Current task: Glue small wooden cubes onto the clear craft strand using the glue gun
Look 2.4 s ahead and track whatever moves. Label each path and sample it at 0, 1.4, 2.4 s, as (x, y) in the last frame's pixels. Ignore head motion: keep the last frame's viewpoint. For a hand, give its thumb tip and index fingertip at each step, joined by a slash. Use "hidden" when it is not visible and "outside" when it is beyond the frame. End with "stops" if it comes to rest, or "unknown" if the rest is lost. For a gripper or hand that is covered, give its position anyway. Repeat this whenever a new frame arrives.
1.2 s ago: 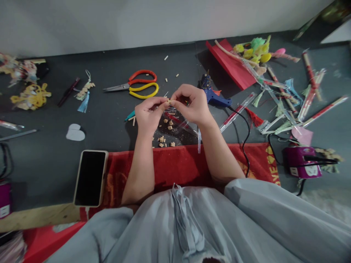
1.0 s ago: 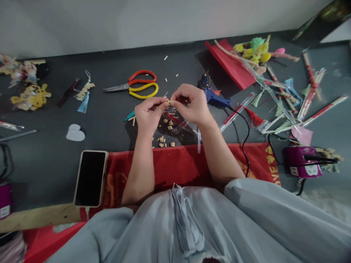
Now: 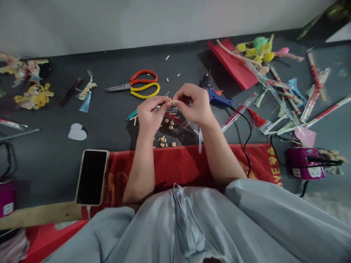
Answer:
small wooden cube cluster: (172, 102) (166, 99) (164, 99)
left hand: (172, 103)/(172, 102) (165, 97)/(166, 101) (162, 94)/(161, 104)
right hand: (173, 102)/(175, 104) (168, 102)/(168, 102) (203, 80)/(189, 87)

